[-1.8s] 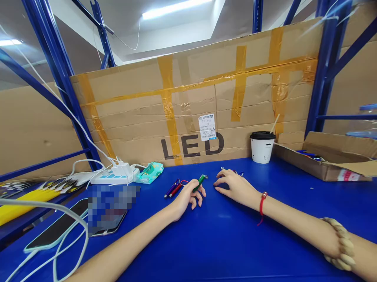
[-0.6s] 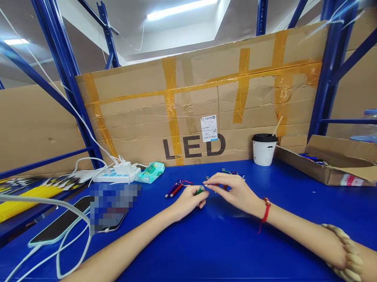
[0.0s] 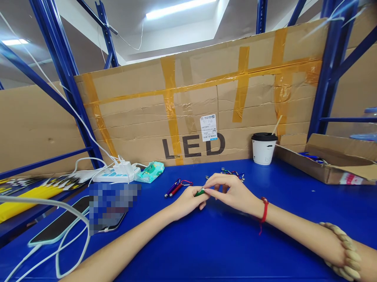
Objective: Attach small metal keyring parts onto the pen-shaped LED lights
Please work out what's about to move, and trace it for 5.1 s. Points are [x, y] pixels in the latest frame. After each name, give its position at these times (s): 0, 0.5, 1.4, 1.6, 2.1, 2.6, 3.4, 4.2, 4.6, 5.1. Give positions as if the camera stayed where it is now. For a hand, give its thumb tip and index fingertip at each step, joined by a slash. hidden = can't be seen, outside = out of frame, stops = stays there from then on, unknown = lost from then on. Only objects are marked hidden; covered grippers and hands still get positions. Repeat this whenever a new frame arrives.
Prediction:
green pen-shaped LED light: [200, 193] [199, 193] [196, 188] [194, 190] [194, 190] [195, 191] [194, 190] [198, 186] [203, 184] [209, 191]
left hand: [211, 193]/[205, 203] [211, 194]/[204, 202] [210, 183]/[204, 197] [206, 179]/[203, 192] [205, 180]/[204, 193] [206, 181]/[203, 195] [206, 180]/[203, 194] [205, 180]/[202, 195] [206, 181]/[205, 193] [213, 188]/[210, 197]
right hand: [206, 189]/[204, 191] [206, 193]/[203, 194] [212, 176]/[208, 179] [210, 183]/[203, 184] [209, 188]/[202, 190] [210, 198]/[203, 203] [209, 194]/[211, 199] [214, 190]/[214, 198] [224, 205]/[226, 211] [236, 199]/[234, 201]

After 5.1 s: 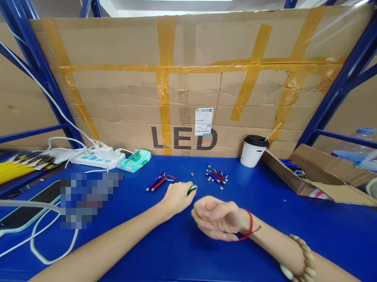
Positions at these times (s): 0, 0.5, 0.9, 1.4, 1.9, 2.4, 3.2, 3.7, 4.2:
green pen-shaped LED light: [191, 190] [191, 190] [192, 193] [191, 194] [193, 196] [193, 199] [192, 196] stops
left hand: [195, 187]/[191, 194] [195, 189]/[191, 195] [198, 192]/[192, 196] [198, 193]/[191, 196] [198, 194]/[192, 198] [199, 198]/[194, 199] [197, 194]/[188, 205] [196, 192]/[188, 201] [204, 195]/[188, 201]
right hand: [213, 217]/[211, 217] [212, 197]/[210, 199] [224, 163]/[223, 165] [217, 164]/[216, 170] [211, 178]/[208, 177] [210, 181]/[209, 180] [201, 188]/[201, 188] [201, 196]/[197, 188] [213, 173]/[207, 173]

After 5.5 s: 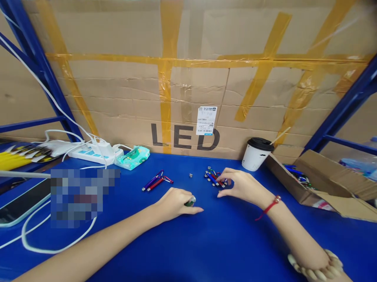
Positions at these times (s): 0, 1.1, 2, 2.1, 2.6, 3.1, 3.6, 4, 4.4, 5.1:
green pen-shaped LED light: [190, 202] [191, 201] [188, 199] [188, 199] [188, 200] [186, 196] [184, 199] [182, 189] [177, 185] [189, 185]
left hand: [202, 210]/[187, 209] [198, 205]/[191, 199] [193, 199]/[186, 202] [193, 201]/[186, 201] [193, 203]/[186, 202] [194, 197]/[183, 204] [191, 197]/[179, 206] [187, 189]/[178, 197] [183, 184]/[175, 194] [192, 184]/[187, 189]
right hand: [217, 195]/[217, 183] [204, 207]/[208, 206] [196, 199]/[192, 198] [195, 200]/[193, 200] [195, 202]/[194, 201] [203, 188]/[200, 186] [204, 188]/[201, 187] [207, 187]/[203, 187] [205, 188]/[202, 188] [198, 182]/[194, 174]

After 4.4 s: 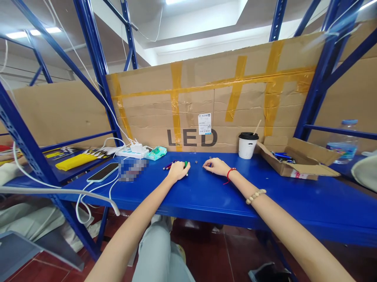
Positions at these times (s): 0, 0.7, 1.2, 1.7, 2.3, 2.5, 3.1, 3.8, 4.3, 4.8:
green pen-shaped LED light: [186, 164] [194, 165] [196, 169] [195, 168] [192, 161] [193, 162] [195, 163] [196, 169] [196, 170] [195, 166]
small metal keyring end cap: [196, 162] [196, 162] hidden hidden [200, 160] [197, 160] [197, 163] [199, 170] [199, 170] [197, 166]
left hand: [189, 163]/[185, 171] [196, 164]/[193, 169] [197, 168]/[195, 173] [198, 168]/[194, 172] [193, 161]/[193, 162] [195, 163]/[195, 163] [197, 166]/[196, 164] [197, 171]/[195, 171] [196, 172]/[196, 171] [197, 168]/[195, 169]
right hand: [205, 167]/[204, 168] [200, 163]/[198, 159] [196, 162]/[191, 161] [199, 164]/[197, 166] [197, 159]/[197, 158] [196, 158]/[196, 156] [194, 161]/[196, 163] [197, 169]/[200, 171] [196, 170]/[199, 171] [194, 165]/[198, 167]

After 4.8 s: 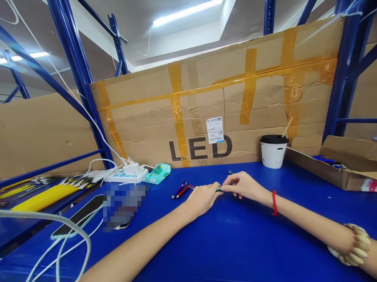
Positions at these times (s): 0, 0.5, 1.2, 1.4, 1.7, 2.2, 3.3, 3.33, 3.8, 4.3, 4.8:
green pen-shaped LED light: [218, 190] [219, 189] [221, 190] [221, 190] [218, 187] [213, 181] [220, 188] [220, 188] [218, 192] stops
small metal keyring end cap: [221, 189] [222, 189] [224, 190] [224, 189] [222, 186] [216, 179] [224, 188] stops
left hand: [222, 193]/[219, 192] [220, 190]/[222, 193] [223, 192]/[225, 193] [224, 192]/[226, 195] [221, 190]/[225, 187] [213, 181]/[218, 182] [222, 188]/[227, 191] [222, 189]/[227, 191] [223, 193]/[224, 193] [221, 192]/[223, 194] [220, 191]/[224, 192]
right hand: [219, 189]/[223, 190] [221, 191]/[225, 192] [224, 192]/[229, 194] [223, 191]/[229, 194] [220, 187]/[230, 193] [219, 183]/[219, 178] [223, 186]/[226, 188] [223, 187]/[226, 188] [222, 191]/[227, 192] [222, 189]/[227, 192] [221, 188]/[224, 192]

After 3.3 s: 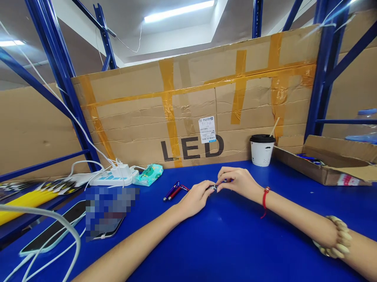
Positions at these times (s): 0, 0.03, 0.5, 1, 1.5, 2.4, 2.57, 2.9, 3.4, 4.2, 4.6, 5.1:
green pen-shaped LED light: [212, 188] [212, 188] [210, 192] [209, 190] [209, 190] [210, 192] [212, 194] [211, 194] [212, 194] [214, 196] [211, 190] [207, 188]
small metal keyring end cap: [216, 188] [216, 188] [216, 192] [215, 190] [215, 190] [216, 193] [217, 196] [217, 196] [217, 196] [220, 198] [217, 192] [212, 188]
left hand: [214, 188]/[219, 191] [214, 188]/[219, 191] [215, 193]/[216, 193] [213, 191]/[215, 194] [212, 191]/[216, 192] [213, 194]/[217, 195] [215, 196]/[218, 198] [215, 196]/[218, 197] [216, 196]/[218, 197] [216, 197]/[219, 200] [216, 192]/[220, 192] [212, 190]/[217, 188]
right hand: [215, 186]/[218, 187] [215, 187]/[218, 187] [214, 191]/[219, 192] [214, 188]/[218, 192] [213, 188]/[216, 191] [215, 194]/[217, 193] [216, 199]/[218, 196] [216, 200]/[219, 197] [217, 202]/[220, 198] [220, 203]/[220, 199] [216, 194]/[221, 196] [212, 187]/[220, 200]

